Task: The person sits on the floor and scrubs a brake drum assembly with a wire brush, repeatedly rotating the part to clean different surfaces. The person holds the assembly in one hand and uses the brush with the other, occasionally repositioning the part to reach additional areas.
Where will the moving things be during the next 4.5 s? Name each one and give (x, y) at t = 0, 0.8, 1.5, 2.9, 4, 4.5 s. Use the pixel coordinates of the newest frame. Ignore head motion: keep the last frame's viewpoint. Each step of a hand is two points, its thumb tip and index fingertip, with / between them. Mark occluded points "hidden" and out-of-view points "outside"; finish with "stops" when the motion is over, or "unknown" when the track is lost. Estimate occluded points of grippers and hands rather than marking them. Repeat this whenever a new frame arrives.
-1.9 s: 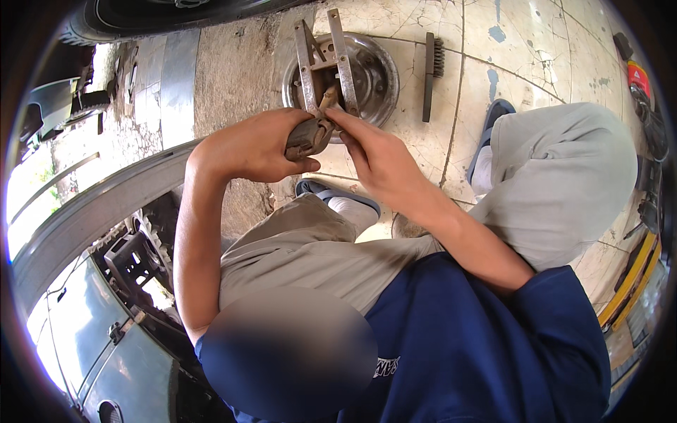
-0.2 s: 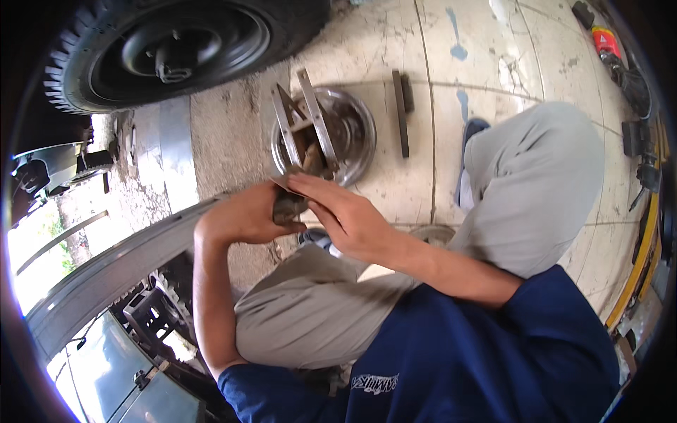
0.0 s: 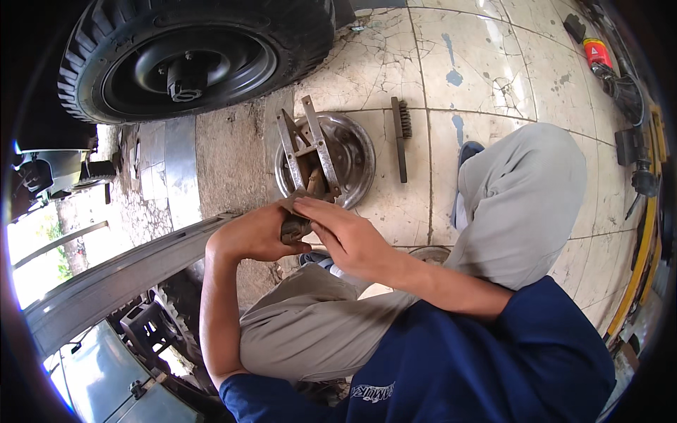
rusty metal pedal and bracket assembly: (313, 174) (303, 166) (301, 168) (297, 168) (305, 167) (305, 168)
reddish-brown sandpaper piece: (296, 204) (305, 191) stops
left hand: (311, 252)/(303, 214) (320, 241)/(318, 205) (319, 242)/(319, 205) (309, 229)/(298, 166) (285, 177)/(298, 161) (287, 172)/(298, 159)
right hand: (315, 226)/(301, 204) (333, 215)/(312, 196) (334, 213)/(316, 192) (335, 216)/(318, 195) (329, 223)/(311, 199) (330, 221)/(314, 198)

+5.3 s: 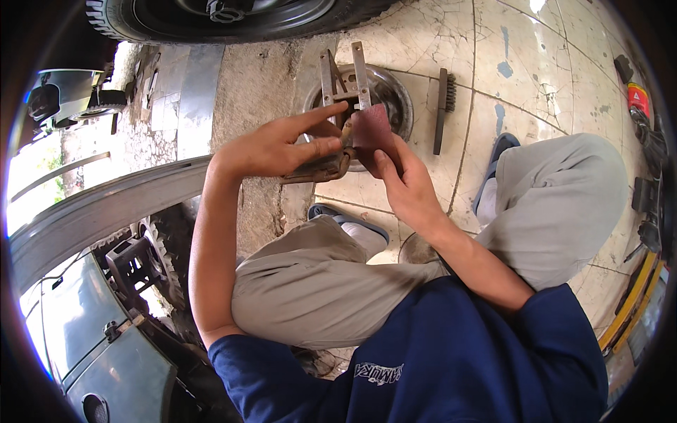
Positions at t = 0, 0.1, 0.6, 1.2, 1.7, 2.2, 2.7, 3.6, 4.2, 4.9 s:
rusty metal pedal and bracket assembly: (347, 114) (348, 115) (347, 118) (348, 117) (342, 125) (349, 124) (352, 122) (343, 122) stops
reddish-brown sandpaper piece: (371, 129) (376, 130) (357, 145) (357, 141) (359, 179) (347, 217) (351, 190) (357, 175) (352, 179) (371, 172)
left hand: (335, 148)/(343, 105) (331, 152)/(337, 104) (326, 193)/(332, 130) (330, 180)/(318, 154) (319, 193)/(312, 146) (315, 194)/(313, 145) (315, 197)/(313, 148) (322, 194)/(315, 149) (329, 195)/(320, 146) (323, 196)/(317, 145)
right hand: (377, 153)/(369, 136) (380, 151)/(372, 131) (379, 169)/(357, 137) (371, 165)/(357, 139) (381, 185)/(366, 173) (362, 212)/(339, 203) (354, 185)/(346, 173) (363, 182)/(354, 169) (369, 188)/(361, 176) (361, 176)/(361, 169)

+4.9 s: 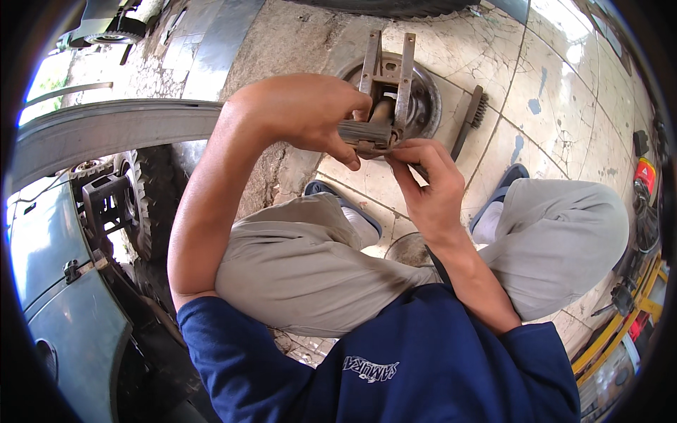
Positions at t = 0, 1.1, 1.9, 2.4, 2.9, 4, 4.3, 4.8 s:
rusty metal pedal and bracket assembly: (384, 102) (384, 101) (371, 102) (392, 102) (400, 102) stops
reddish-brown sandpaper piece: (404, 160) (416, 168) (447, 133) (397, 126) (388, 126) (395, 123) (390, 129) (396, 124)
left hand: (349, 170)/(353, 116) (350, 171)/(352, 117) (350, 163)/(348, 118) (359, 174)/(358, 120) (360, 180)/(365, 131) (341, 183)/(355, 126) (343, 183)/(358, 125) (345, 182)/(353, 128)
right hand: (391, 160)/(396, 153) (402, 169)/(404, 160) (448, 138)/(451, 132) (403, 154)/(396, 125) (395, 169)/(391, 133) (385, 163)/(393, 128) (382, 169)/(392, 132) (383, 169)/(393, 132)

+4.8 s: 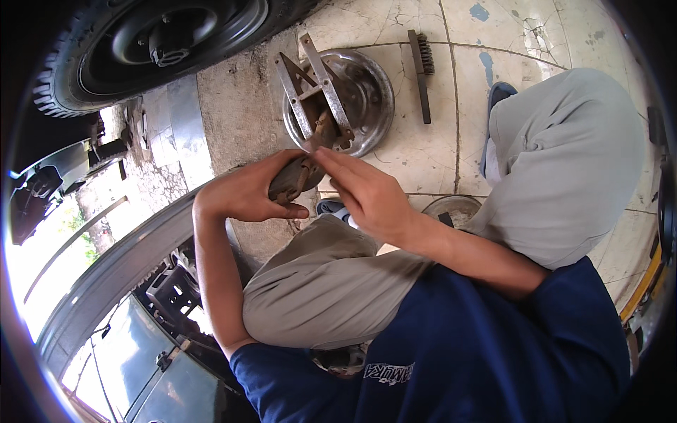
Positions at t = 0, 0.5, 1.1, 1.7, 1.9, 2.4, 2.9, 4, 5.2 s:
reddish-brown sandpaper piece: (318, 142) (309, 145) (298, 153) (291, 156) (305, 148) (318, 145) (312, 141) (324, 175) (331, 178)
left hand: (305, 215)/(298, 158) (307, 211)/(299, 160) (312, 211)/(304, 162) (313, 215)/(311, 158) (313, 210)/(306, 152) (312, 211)/(307, 151) (312, 211)/(307, 156) (314, 209)/(309, 148) (317, 209)/(311, 150)
right hand: (332, 186)/(316, 153) (331, 191)/(306, 160) (333, 188)/(311, 160) (334, 190)/(305, 155) (342, 187)/(312, 147) (346, 177)/(314, 144) (349, 187)/(312, 154) (357, 186)/(311, 151) (360, 180)/(310, 149)

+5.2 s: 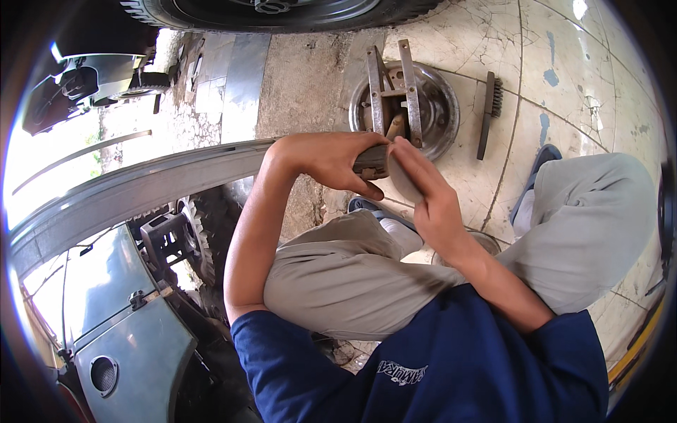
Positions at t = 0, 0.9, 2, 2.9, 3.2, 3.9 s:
reddish-brown sandpaper piece: (401, 178) (393, 173) (408, 162) (397, 149) (398, 147) (384, 149)

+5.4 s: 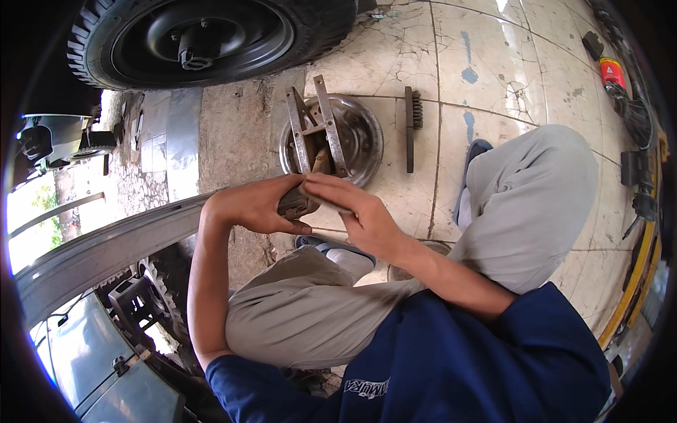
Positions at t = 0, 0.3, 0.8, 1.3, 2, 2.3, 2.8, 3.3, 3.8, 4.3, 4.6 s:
reddish-brown sandpaper piece: (322, 199) (325, 198) (316, 203) (311, 209) (330, 199) (327, 202) (339, 195) (344, 194) (330, 205) (325, 210) (321, 211)
right hand: (340, 213)/(305, 191) (343, 216)/(307, 189) (339, 213)/(307, 185) (343, 213)/(308, 187) (342, 217)/(310, 186) (344, 215)/(310, 185) (352, 209)/(319, 182) (350, 205)/(322, 180) (351, 209)/(315, 186) stops

